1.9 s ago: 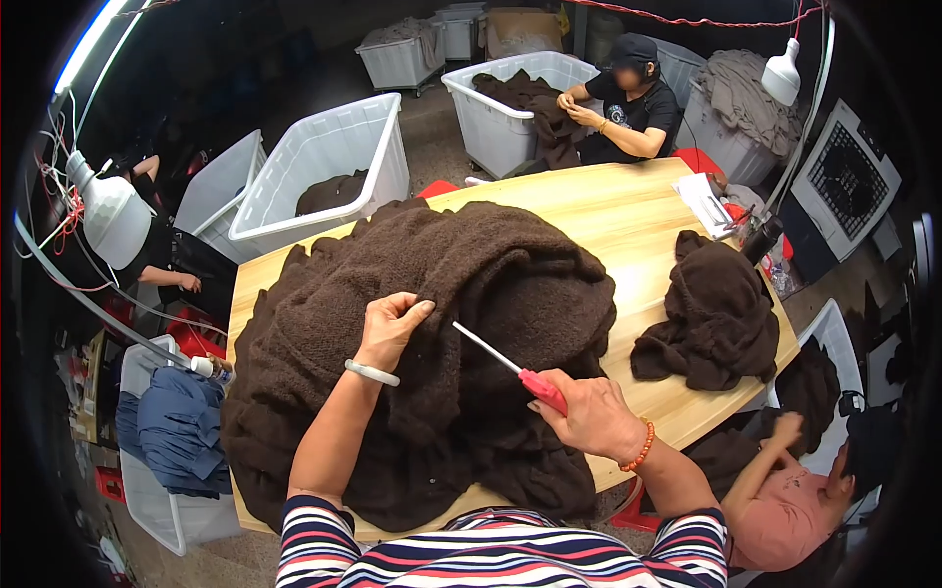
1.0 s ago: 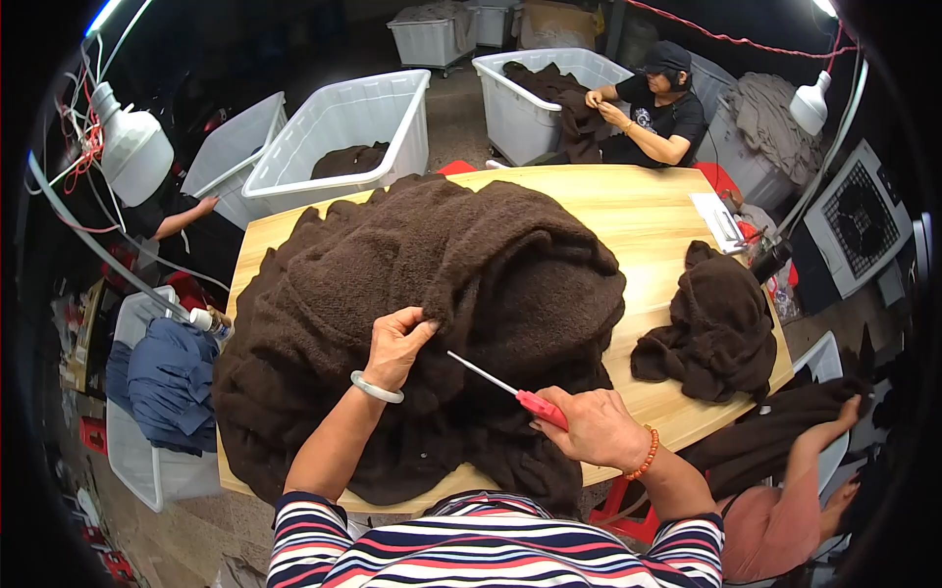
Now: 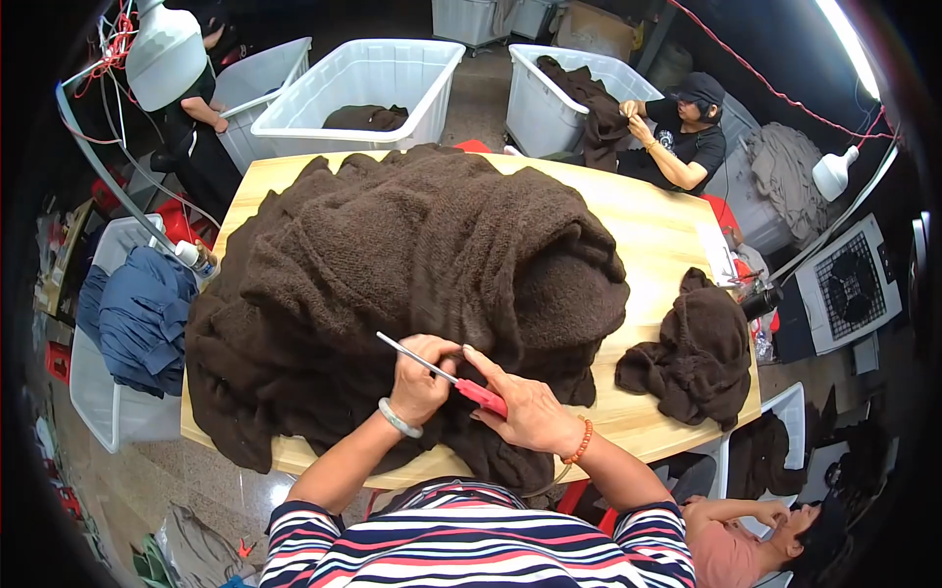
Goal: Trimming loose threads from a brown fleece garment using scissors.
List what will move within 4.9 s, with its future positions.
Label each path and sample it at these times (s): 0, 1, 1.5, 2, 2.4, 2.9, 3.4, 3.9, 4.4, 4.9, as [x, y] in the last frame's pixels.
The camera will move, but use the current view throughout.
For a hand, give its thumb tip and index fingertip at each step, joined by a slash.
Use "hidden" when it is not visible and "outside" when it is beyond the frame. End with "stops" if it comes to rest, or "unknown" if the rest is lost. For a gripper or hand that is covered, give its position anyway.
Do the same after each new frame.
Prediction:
red-handled tool with long metal tip and hose: [464, 387] [820, 341] [684, 297] [608, 325] [555, 324] [527, 359] [558, 338] [548, 335] [538, 352] [543, 351]
brown fleece cardigan: [456, 265] [530, 269] [519, 264] stops
left hand: [450, 363]/[457, 351] [297, 299]/[302, 279] [457, 204]/[455, 169] [495, 252]/[500, 242] [473, 224]/[482, 225] [461, 226]/[475, 224] [493, 269]/[509, 219] [475, 215]/[486, 217] [452, 263]/[452, 260] [463, 274]/[461, 270]
right hand: [483, 415]/[473, 353] [795, 328]/[792, 330] [669, 302]/[671, 304] [603, 346]/[609, 327] [553, 350]/[568, 341] [533, 381]/[550, 373] [553, 360]/[569, 356] [544, 364]/[562, 361] [540, 378]/[558, 373] [544, 376]/[563, 375]

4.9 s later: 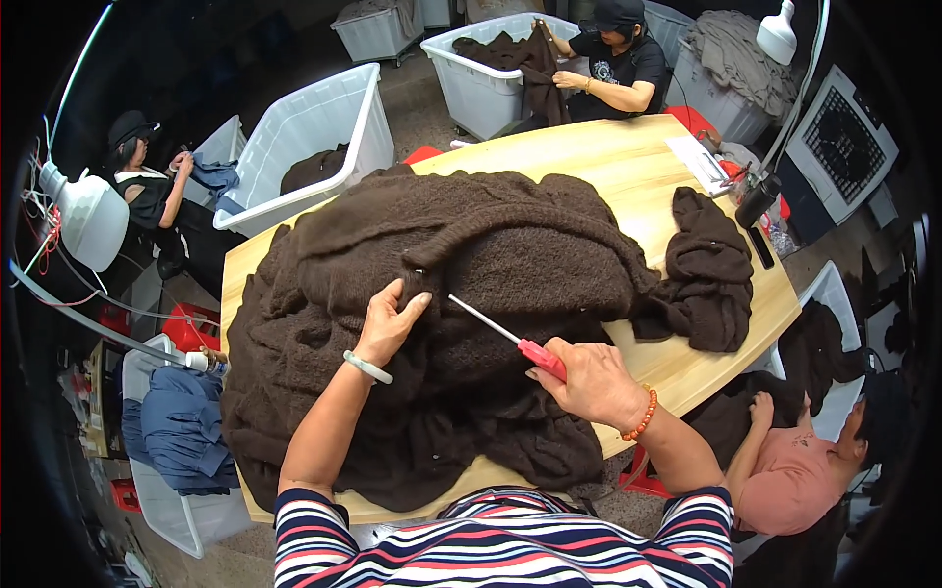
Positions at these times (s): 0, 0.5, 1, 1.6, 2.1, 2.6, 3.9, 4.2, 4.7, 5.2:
red-handled tool with long metal tip and hose: [527, 347] [525, 345] [526, 359] [522, 378] [482, 366] hidden [597, 300] [584, 277] [641, 242] [427, 150]
brown fleece cardigan: [471, 269] [460, 259] [468, 250] [471, 253] [477, 227] [600, 207] [670, 244] stops
brown fleece cardigan: hidden hidden hidden hidden hidden hidden [407, 307] [423, 298] [416, 292] [381, 297]
left hand: [427, 296]/[426, 292] [438, 304]/[433, 299] [441, 310]/[441, 304] [415, 299]/[418, 291] [410, 277]/[423, 256] [520, 321]/[530, 310] [315, 385]/[305, 383] [275, 322]/[245, 300] [406, 380]/[413, 360] [192, 394]/[201, 376]
right hand: [535, 373]/[556, 364] [536, 370]/[555, 360] [540, 377]/[564, 367] [535, 401]/[555, 387] [501, 384]/[511, 366] [629, 207]/[625, 192] [600, 326]/[598, 298] [577, 311]/[582, 271] [633, 272]/[630, 264] [441, 182]/[447, 171]

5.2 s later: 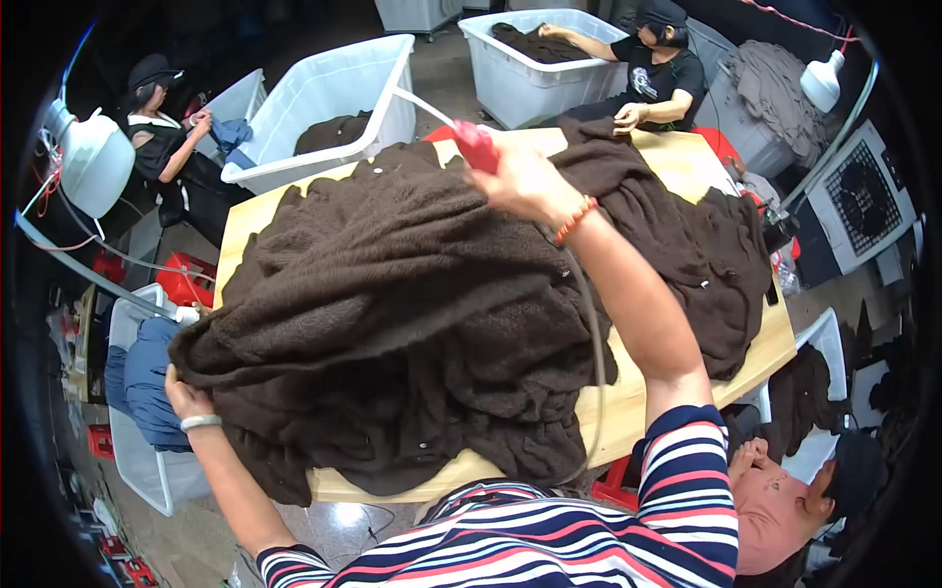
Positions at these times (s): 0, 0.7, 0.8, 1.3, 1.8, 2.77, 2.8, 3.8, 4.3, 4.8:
red-handled tool with long metal tip and hose: [462, 134] [628, 258] [641, 261] [529, 231] [595, 33] [510, 298] [508, 306] [528, 391] [533, 386] [539, 399]
brown fleece cardigan: [390, 279] [450, 270] [475, 272] [428, 281] [451, 245] [454, 268] [454, 267] [462, 270] [456, 268] [446, 269]
left hand: [178, 356]/[189, 338] [491, 234]/[501, 212] [479, 202]/[493, 191] [326, 311]/[332, 297] [388, 309]/[404, 294] [434, 218]/[438, 221] [430, 219]/[435, 218] [412, 294]/[419, 299] [418, 312]/[423, 309] [405, 297]/[429, 293]
right hand: [472, 169]/[479, 159] [613, 289]/[620, 273] [624, 291]/[632, 275] [523, 273]/[534, 232] [581, 78]/[589, 75] [527, 313]/[544, 298] [525, 325]/[541, 308] [538, 415]/[551, 398] [535, 408]/[547, 390] [549, 421]/[555, 400]

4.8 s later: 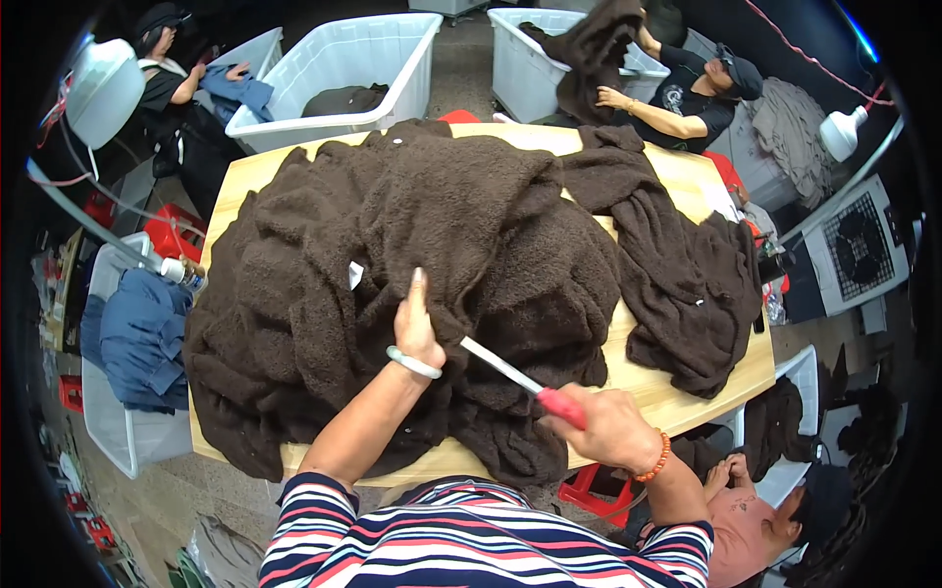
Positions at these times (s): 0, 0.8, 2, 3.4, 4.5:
red-handled tool with long metal tip and hose: [546, 395] [605, 377] [610, 323] [327, 231] [637, 398]
brown fleece cardigan: [464, 250] [500, 248] [504, 255] [392, 288] [513, 252]
left hand: [417, 273]/[442, 273] [461, 233]/[450, 205] [545, 221]/[530, 190] [467, 431]/[460, 428] [522, 344]/[513, 333]
right hand: [554, 419]/[562, 398] [599, 400]/[606, 380] [607, 348]/[615, 334] [355, 258]/[352, 247] [634, 415]/[640, 397]

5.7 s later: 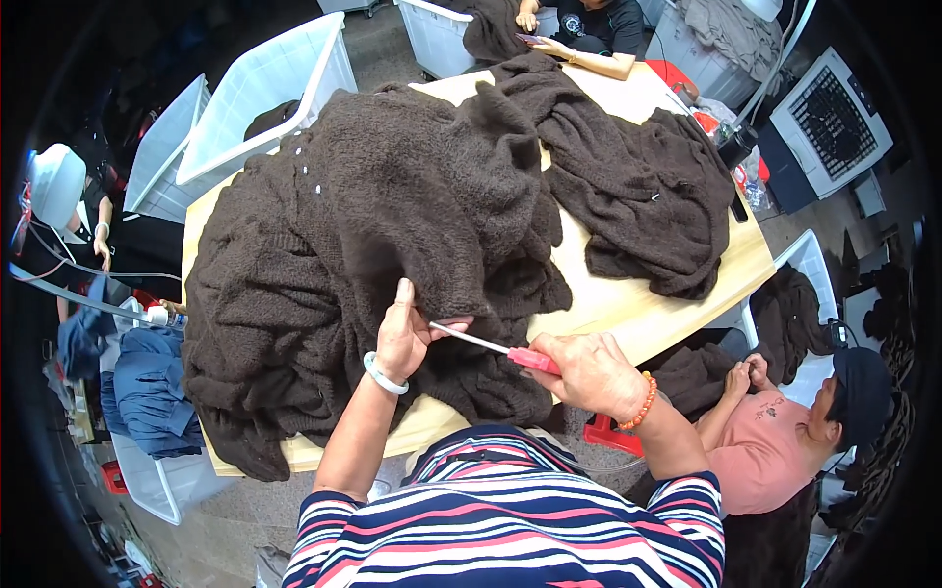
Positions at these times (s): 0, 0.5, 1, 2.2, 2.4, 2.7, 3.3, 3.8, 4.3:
red-handled tool with long metal tip and hose: [517, 354] [582, 334] [553, 352] [542, 367] [540, 371] [538, 369] [525, 384] [516, 389] [476, 348]
left hand: [407, 282]/[439, 278] [474, 301]/[468, 294] [457, 308]/[460, 305] [456, 319]/[461, 312] [444, 320]/[450, 314] [414, 305]/[432, 314] [377, 292]/[404, 275] [401, 305]/[412, 292] [449, 278]/[447, 247]
right hand: [537, 366]/[546, 349] [584, 355]/[592, 338] [569, 371]/[579, 357] [558, 384]/[571, 375] [557, 385]/[571, 376] [551, 386]/[564, 376] [539, 400]/[554, 389] [534, 405]/[548, 391] [496, 365]/[499, 346]

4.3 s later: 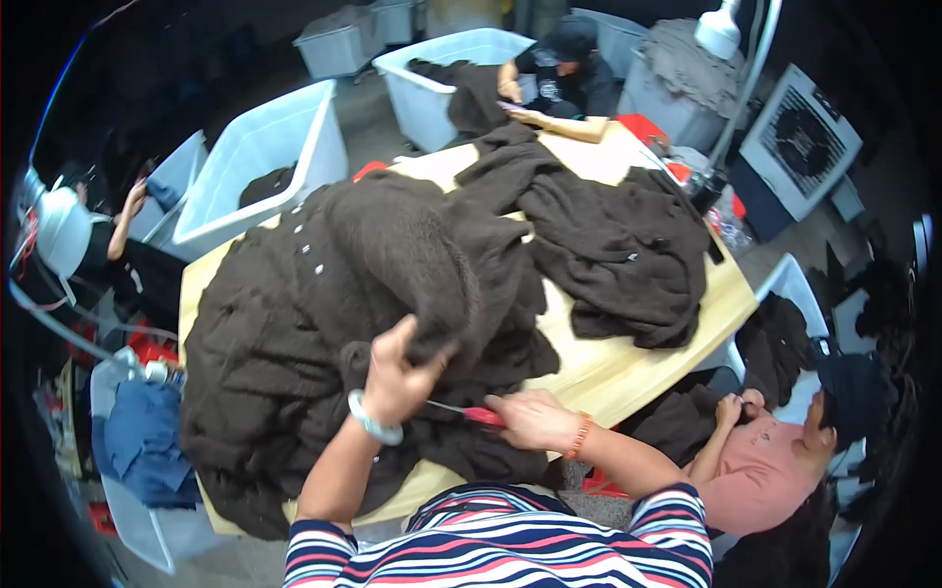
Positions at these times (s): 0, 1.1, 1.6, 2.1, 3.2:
red-handled tool with long metal tip and hose: [471, 413] [634, 342] [641, 377] [602, 321] [575, 340]
brown fleece cardigan: [419, 272] [640, 270] stops
brown fleece cardigan: [515, 169] [515, 169] [541, 183] [378, 168] [393, 264]
left hand: [444, 353]/[441, 324] [554, 261]/[554, 239] [539, 198]/[538, 196] [166, 141]/[206, 101] [304, 371]/[331, 359]
right hand: [491, 428]/[493, 410] [631, 355]/[638, 338] [636, 391]/[643, 371] [595, 336]/[600, 313] [568, 357]/[572, 333]

